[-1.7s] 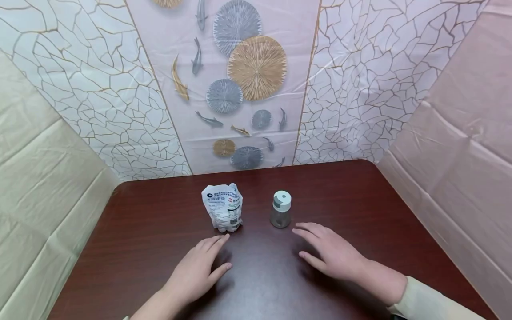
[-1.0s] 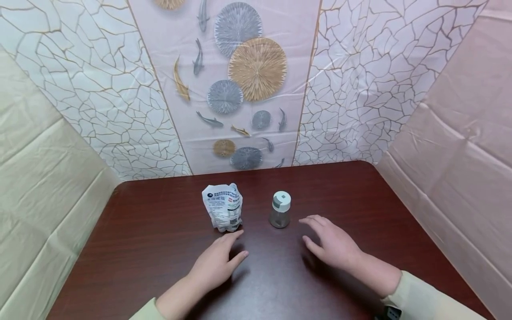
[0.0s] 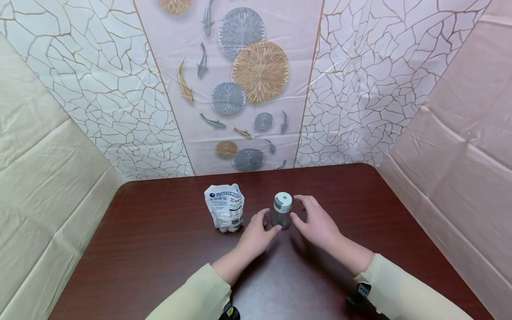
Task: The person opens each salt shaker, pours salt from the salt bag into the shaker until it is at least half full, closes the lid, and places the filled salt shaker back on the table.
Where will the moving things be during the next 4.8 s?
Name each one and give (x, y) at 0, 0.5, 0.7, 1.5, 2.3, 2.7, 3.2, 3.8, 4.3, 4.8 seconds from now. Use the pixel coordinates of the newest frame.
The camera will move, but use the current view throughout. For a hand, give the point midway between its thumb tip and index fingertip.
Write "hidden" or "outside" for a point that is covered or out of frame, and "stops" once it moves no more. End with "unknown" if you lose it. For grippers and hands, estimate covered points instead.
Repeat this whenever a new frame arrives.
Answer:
left hand: (279, 215) (283, 210) (286, 210) stops
right hand: (297, 204) (291, 199) (289, 198) (284, 198) stops

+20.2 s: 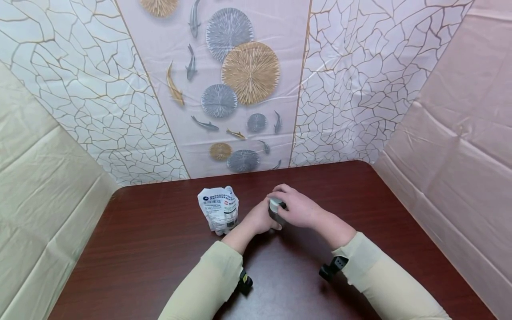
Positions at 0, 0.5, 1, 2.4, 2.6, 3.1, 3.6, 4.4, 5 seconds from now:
pale green salt shaker lid: (277, 204) (277, 199) (277, 199) (276, 202) (277, 201) (277, 201) (277, 198) (293, 196) (298, 206)
right hand: (277, 201) (277, 196) (277, 196) (278, 200) (278, 197) (280, 200) (279, 196) (295, 194) (301, 204)

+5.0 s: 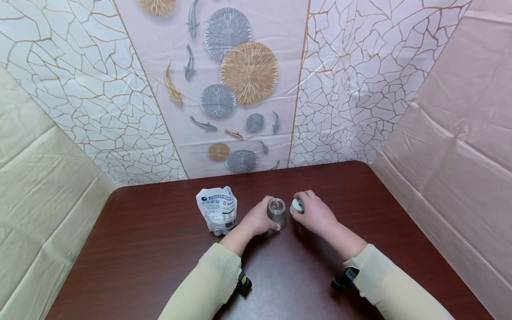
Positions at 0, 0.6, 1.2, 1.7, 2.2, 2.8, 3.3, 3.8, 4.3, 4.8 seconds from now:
left hand: (283, 212) (282, 212) (282, 212) (282, 212) (280, 210) (275, 222) (265, 233) (243, 239) (223, 240) (213, 233)
right hand: (299, 204) (300, 213) (299, 212) (299, 213) (299, 210) (300, 211) (304, 218) (303, 225) (297, 221) (281, 210)

